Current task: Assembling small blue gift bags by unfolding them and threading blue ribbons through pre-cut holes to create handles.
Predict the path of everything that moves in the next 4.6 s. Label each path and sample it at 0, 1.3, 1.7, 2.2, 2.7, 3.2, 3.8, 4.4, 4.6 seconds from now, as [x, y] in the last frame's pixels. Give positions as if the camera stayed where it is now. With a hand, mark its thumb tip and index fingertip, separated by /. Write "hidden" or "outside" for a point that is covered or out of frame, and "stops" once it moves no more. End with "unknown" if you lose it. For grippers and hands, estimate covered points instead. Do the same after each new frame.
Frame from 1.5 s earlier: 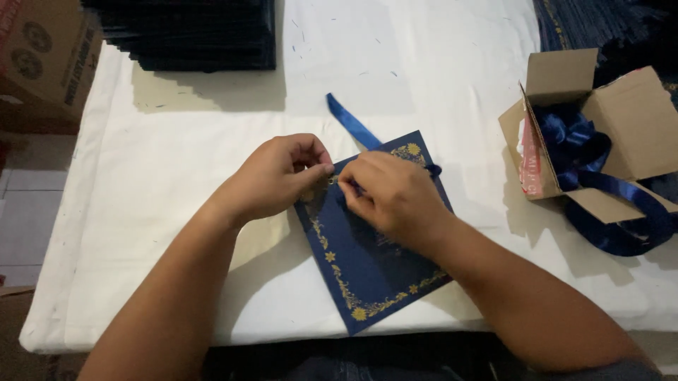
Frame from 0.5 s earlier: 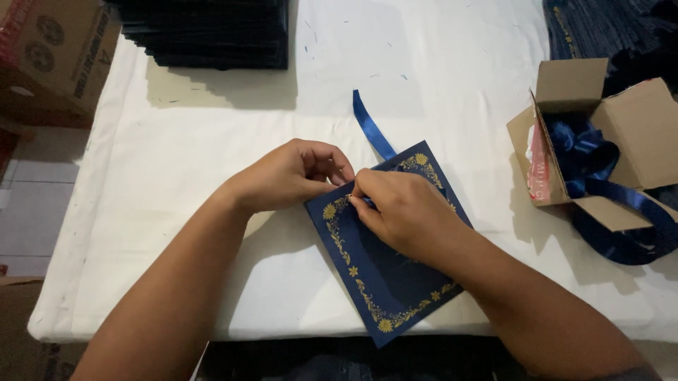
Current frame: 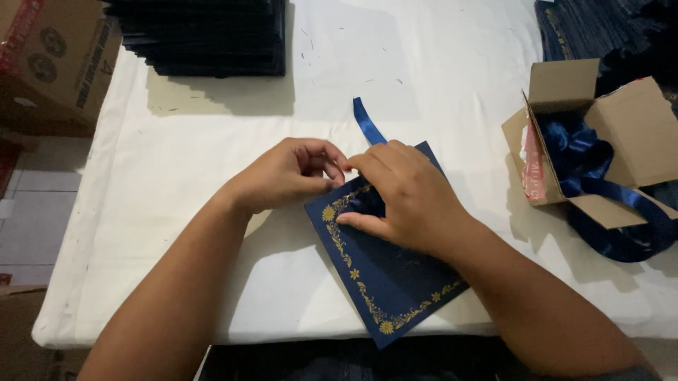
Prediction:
navy gift bag with gold floral border: [396, 241] [396, 266] [375, 271] stops
blue satin ribbon: [367, 198] [370, 212] [363, 206] [364, 202] [362, 199] [368, 166] [383, 163] [376, 154] [374, 154]
left hand: [340, 192]/[353, 174] [319, 184]/[311, 195] [317, 167]/[310, 174] [334, 138]/[320, 130] [338, 119]/[313, 98] [360, 107]/[364, 102] [390, 121]/[385, 113] [372, 109]/[376, 104] [364, 110]/[371, 105]
right hand: [340, 213]/[347, 168] [388, 172]/[400, 175] [390, 162]/[395, 166] [381, 154]/[395, 138] [394, 111]/[393, 113] [379, 122]/[378, 125] [390, 121]/[391, 136] [378, 121]/[377, 128] [370, 129]/[377, 126]

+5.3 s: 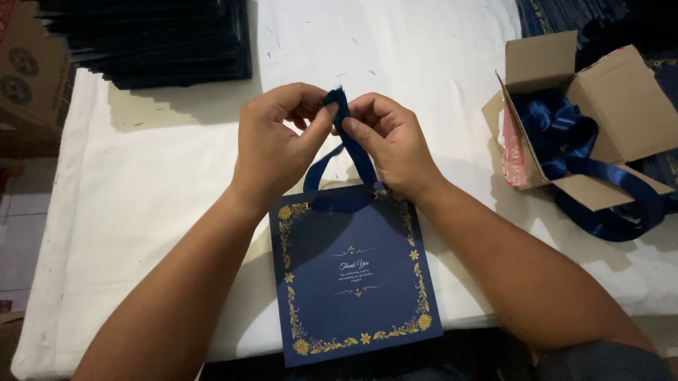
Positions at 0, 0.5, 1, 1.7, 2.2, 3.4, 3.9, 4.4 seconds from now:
navy gift bag with gold floral border: [354, 271] [354, 271] [354, 271] [354, 271] [354, 271] [335, 243] [332, 219] [322, 224]
blue satin ribbon: [351, 152] [356, 159] [354, 161] [354, 158] [344, 152] [347, 138] [345, 124] [341, 141]
left hand: [331, 107]/[337, 101] [343, 128]/[352, 113] [349, 137]/[357, 125] [353, 126]/[367, 122] [316, 91]/[335, 89] [307, 84]/[327, 79] [324, 106]/[314, 70] [330, 140]/[328, 63]
right hand: [345, 120]/[337, 115] [340, 132]/[344, 134] [337, 140]/[347, 145] [342, 133]/[358, 133] [335, 147]/[330, 141] [332, 142]/[339, 143] [347, 116]/[356, 132] [352, 130]/[361, 153]

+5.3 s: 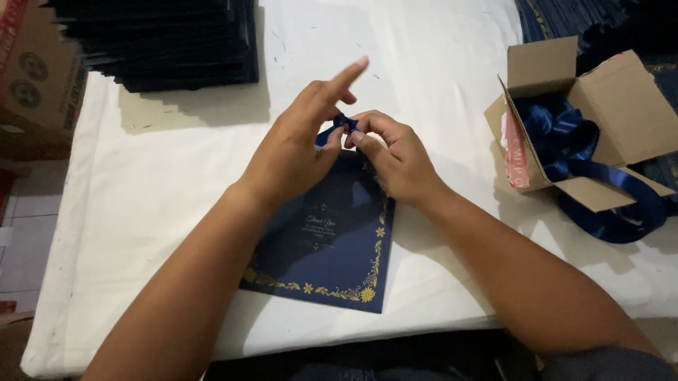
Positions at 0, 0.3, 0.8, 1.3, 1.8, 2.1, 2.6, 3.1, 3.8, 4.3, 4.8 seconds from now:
navy gift bag with gold floral border: [321, 224] [323, 224] [328, 222] [334, 218] [333, 218] [333, 218] [337, 219] [340, 220] [342, 221] [339, 223] [333, 224]
blue satin ribbon: [340, 127] [343, 129] [353, 129] [364, 125] [360, 132] [360, 131] [354, 125] [354, 129] [357, 129] [361, 120] [357, 134]
left hand: [340, 133]/[360, 67] [342, 130]/[357, 69] [349, 134]/[358, 61] [347, 115]/[334, 85] [353, 120]/[354, 118] [350, 117]/[354, 121] [347, 111]/[350, 115] [350, 114]/[353, 115] [348, 115]/[351, 118] [371, 147]/[381, 128] [370, 135]/[373, 127]
right hand: [355, 131]/[357, 147] [360, 132]/[354, 141] [359, 128]/[358, 97] [373, 116]/[370, 114] [370, 125]/[367, 122] [368, 124]/[369, 114] [361, 118]/[358, 118] [366, 128]/[364, 124] [368, 125]/[359, 124] [363, 122]/[368, 125] [365, 121]/[367, 121]

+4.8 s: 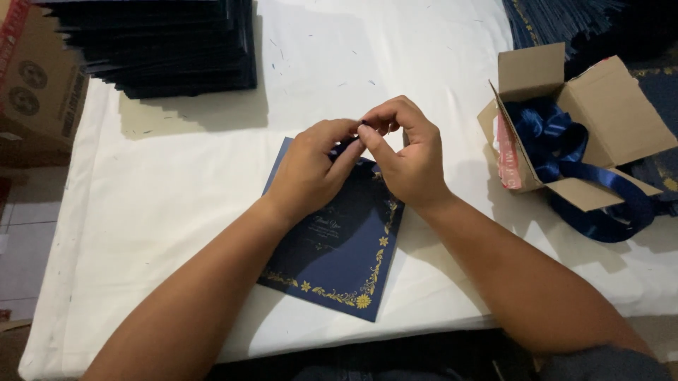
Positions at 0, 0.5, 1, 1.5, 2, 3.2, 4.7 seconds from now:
navy gift bag with gold floral border: [329, 225] [330, 226] [330, 226] [330, 225] [330, 225] [329, 226] [421, 326]
blue satin ribbon: [352, 138] [366, 135] [366, 132] [365, 137] [365, 133] [362, 150] [491, 322]
left hand: [364, 138]/[368, 130] [361, 139]/[368, 148] [360, 134]/[371, 145] [354, 137]/[363, 144] [359, 134]/[366, 144] [360, 138]/[363, 147] [352, 368]/[363, 359]
right hand: [360, 124]/[361, 125] [374, 116]/[373, 124] [377, 110]/[375, 121] [359, 135]/[362, 128] [370, 130]/[372, 124] [360, 129]/[365, 107] [562, 366]/[506, 277]

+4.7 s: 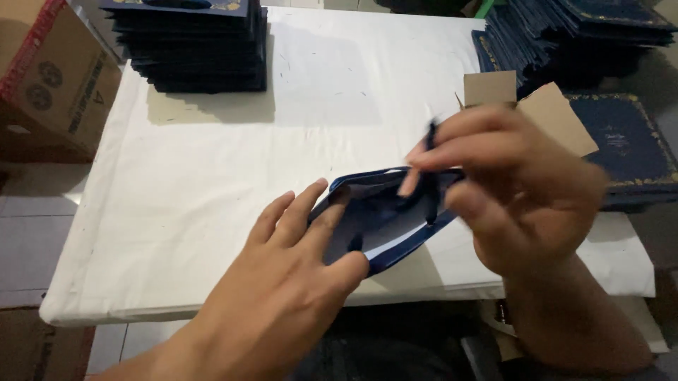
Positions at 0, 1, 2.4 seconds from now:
navy gift bag with gold floral border: [383, 220] [348, 173] [359, 34]
blue satin ribbon: [418, 185] [359, 161] [399, 50]
left hand: [335, 274]/[343, 271] [318, 190]/[268, 112] [361, 172]/[343, 135]
right hand: [452, 196]/[429, 164] [427, 202]/[500, 86] [381, 60]/[390, 63]

